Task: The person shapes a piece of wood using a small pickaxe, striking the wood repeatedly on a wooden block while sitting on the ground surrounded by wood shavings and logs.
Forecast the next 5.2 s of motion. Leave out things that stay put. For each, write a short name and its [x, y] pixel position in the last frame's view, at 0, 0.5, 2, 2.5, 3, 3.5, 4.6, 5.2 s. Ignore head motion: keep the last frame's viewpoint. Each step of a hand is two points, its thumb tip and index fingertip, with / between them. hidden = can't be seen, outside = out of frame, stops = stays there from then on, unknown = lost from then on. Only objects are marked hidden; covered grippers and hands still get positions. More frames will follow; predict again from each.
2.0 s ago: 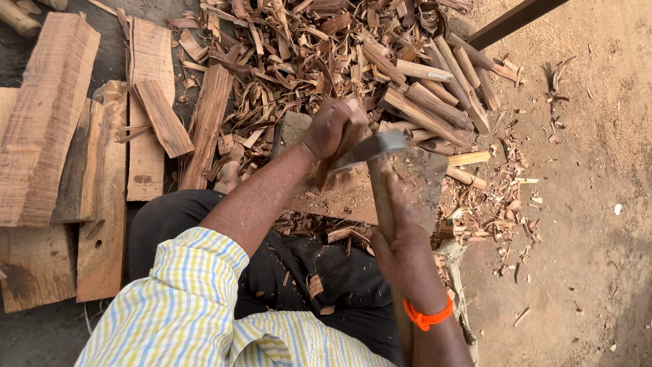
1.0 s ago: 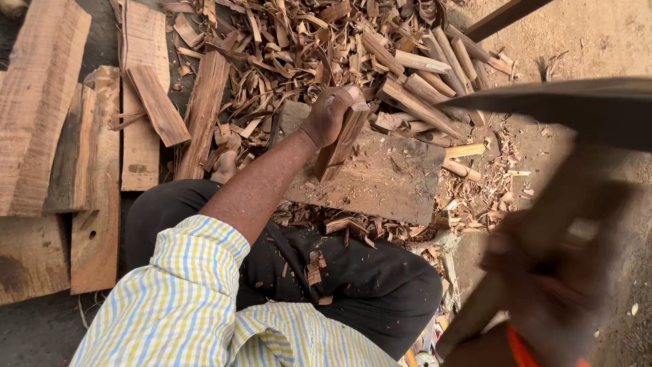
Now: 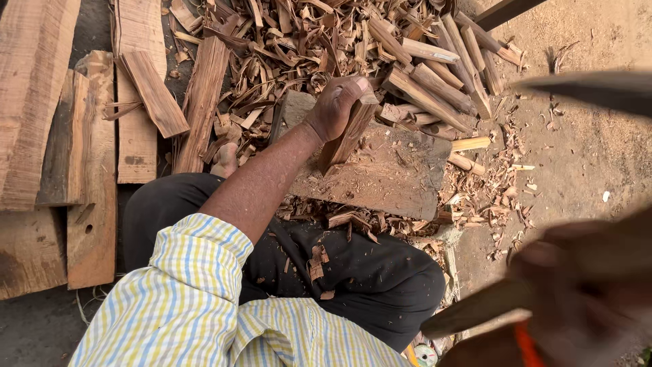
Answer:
small pickaxe (adze) with wooden handle: [621, 234] [404, 191] [408, 204] [399, 206] [405, 212] stops
short reddish-brown wood piece: [348, 134] [349, 134] [346, 196] [342, 195] [328, 136] [330, 134] [338, 132] [328, 138]
left hand: [358, 86]/[370, 101] [361, 81]/[371, 98] [349, 196]/[348, 180] [344, 195]/[345, 177] [326, 104]/[319, 96] [333, 78]/[348, 97] [350, 82]/[336, 92] [340, 77]/[343, 93]
right hand: [412, 232]/[455, 172] [394, 229]/[428, 172] [394, 235]/[426, 194] [385, 237]/[414, 193] [386, 237]/[418, 197] [392, 235]/[418, 197] [385, 233]/[394, 210] [383, 230]/[391, 214]

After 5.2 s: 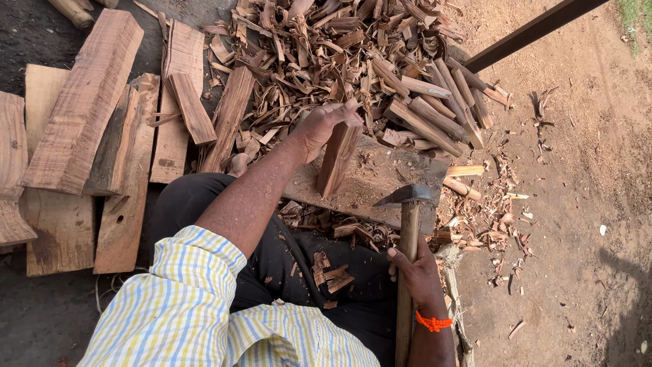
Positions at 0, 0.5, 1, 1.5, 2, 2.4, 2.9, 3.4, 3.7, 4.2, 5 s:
small pickaxe (adze) with wooden handle: [410, 230] [406, 217] [388, 201] [406, 207] [464, 232] [392, 223] [384, 213] [388, 225] [391, 219] [401, 208] [419, 189]
short reddish-brown wood piece: [338, 158] [336, 152] [345, 164] [349, 172] [342, 162] [360, 159] [355, 150] [307, 168] [343, 150] [355, 151] [352, 167]
left hand: [351, 104]/[353, 118] [344, 98]/[356, 120] [358, 125]/[365, 139] [360, 137]/[367, 148] [356, 124]/[363, 133] [371, 171]/[365, 108] [341, 190]/[349, 137] [307, 180]/[311, 163] [356, 117]/[351, 125] [359, 108]/[369, 121] [364, 120]/[370, 137]
right hand: [387, 249]/[396, 234] [393, 248]/[421, 202] [381, 237]/[413, 185] [391, 239]/[419, 195] [433, 258]/[485, 213] [378, 252]/[403, 210] [374, 247]/[394, 203] [377, 253]/[400, 210] [374, 252]/[402, 206] [386, 244]/[411, 196] [399, 222]/[438, 171]

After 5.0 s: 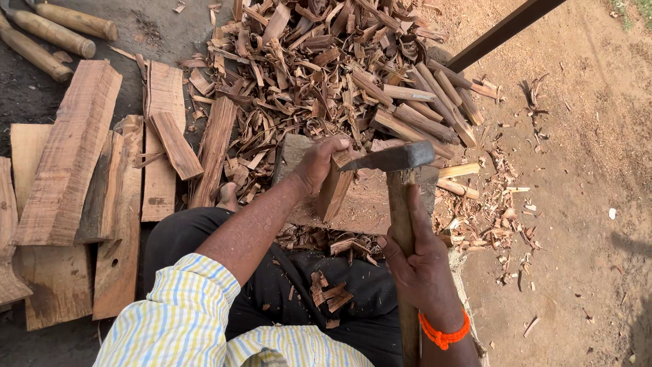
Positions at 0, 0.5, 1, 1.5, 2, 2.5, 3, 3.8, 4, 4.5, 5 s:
small pickaxe (adze) with wooden handle: [400, 204] [624, 283] [402, 208] [609, 340] [391, 198] [627, 268] [391, 194] [587, 243] [375, 210] [405, 208] [374, 214]
left hand: [342, 139]/[350, 154] [353, 154]/[355, 166] [344, 144]/[348, 159] [349, 152]/[350, 163] [343, 138]/[350, 147] [349, 152]/[358, 157] [343, 139]/[348, 151] [354, 152]/[357, 160] [348, 142]/[350, 154] [350, 147]/[359, 155] [346, 138]/[354, 150]
right hand: [385, 238]/[416, 185] [521, 279]/[544, 264] [383, 236]/[420, 188] [505, 281]/[588, 219] [374, 228]/[407, 177] [487, 272]/[570, 212] [376, 232]/[408, 179] [414, 262]/[454, 203] [365, 242]/[384, 191] [398, 249]/[430, 190] [367, 246]/[386, 196]

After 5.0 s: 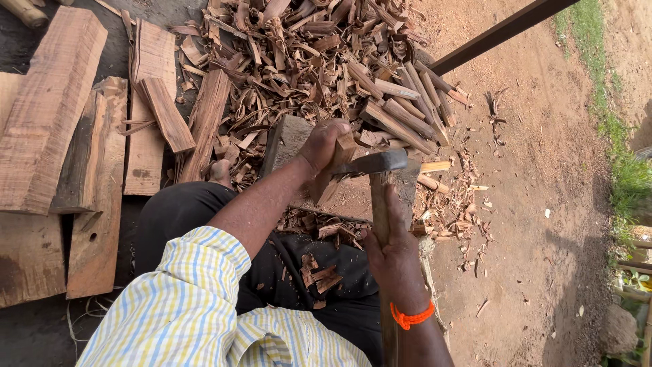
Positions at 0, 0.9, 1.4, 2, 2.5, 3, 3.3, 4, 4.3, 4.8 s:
small pickaxe (adze) with wooden handle: [381, 204] [457, 215] [410, 196] [381, 203] [479, 209] [376, 206] [382, 198] [423, 195] [429, 196] [595, 229]
right hand: [370, 235]/[397, 187] [410, 244]/[458, 196] [394, 235]/[427, 180] [369, 231]/[396, 183] [431, 246]/[479, 193] [363, 234]/[390, 185] [369, 236]/[394, 183] [404, 237]/[440, 183] [410, 233]/[460, 182] [498, 241]/[526, 233]

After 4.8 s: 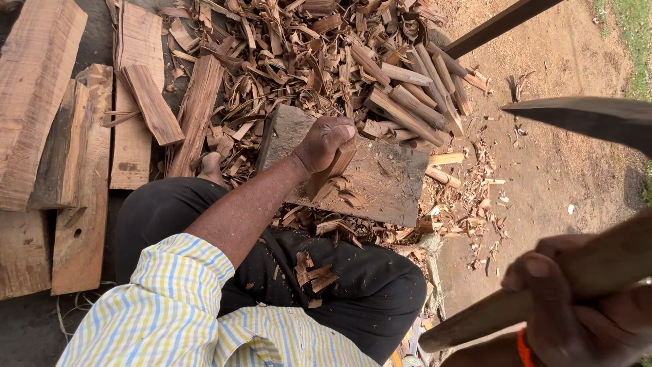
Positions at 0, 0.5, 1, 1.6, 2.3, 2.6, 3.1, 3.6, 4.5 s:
small pickaxe (adze) with wooden handle: [616, 250] [386, 196] [441, 212] [499, 215] [381, 201] [511, 211] [380, 201] [596, 234] [506, 217]
left hand: [347, 130]/[344, 144] [342, 122]/[348, 136] [352, 131]/[351, 144] [350, 135]/[358, 136] [345, 116]/[346, 132] [348, 129]/[349, 140] [336, 114]/[340, 129] [346, 127]/[343, 141] [346, 125]/[345, 137]
right hand: [504, 255]/[536, 249] [373, 231]/[399, 179] [379, 243]/[412, 193] [436, 257]/[492, 196] [365, 238]/[396, 185] [465, 261]/[544, 211] [364, 235]/[392, 185] [481, 269]/[549, 231] [435, 260]/[494, 204]

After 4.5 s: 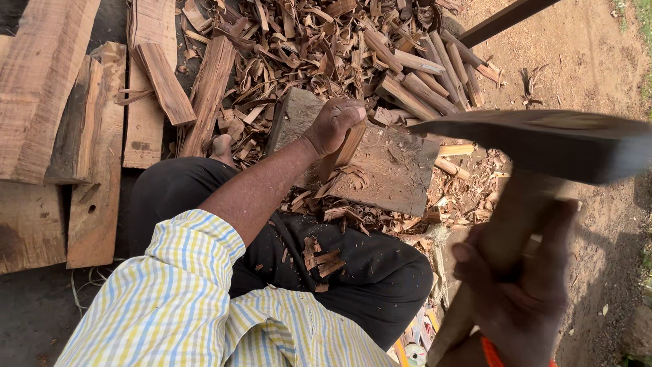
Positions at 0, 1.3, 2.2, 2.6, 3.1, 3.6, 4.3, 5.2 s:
small pickaxe (adze) with wooden handle: [520, 209] [378, 197] [461, 215] [509, 203] [435, 199] [437, 195] [552, 212] [381, 196]
left hand: [358, 113]/[356, 125] [360, 107]/[361, 120] [356, 103]/[361, 117] [357, 109]/[357, 123] [357, 103]/[357, 117] [357, 104]/[354, 119] [357, 105]/[355, 121] [354, 96]/[356, 114]
right hand: [444, 249]/[509, 196] [369, 232]/[394, 177] [412, 243]/[470, 196] [447, 237]/[524, 186] [412, 240]/[463, 188] [414, 234]/[465, 181] [460, 247]/[555, 209] [374, 232]/[403, 183]

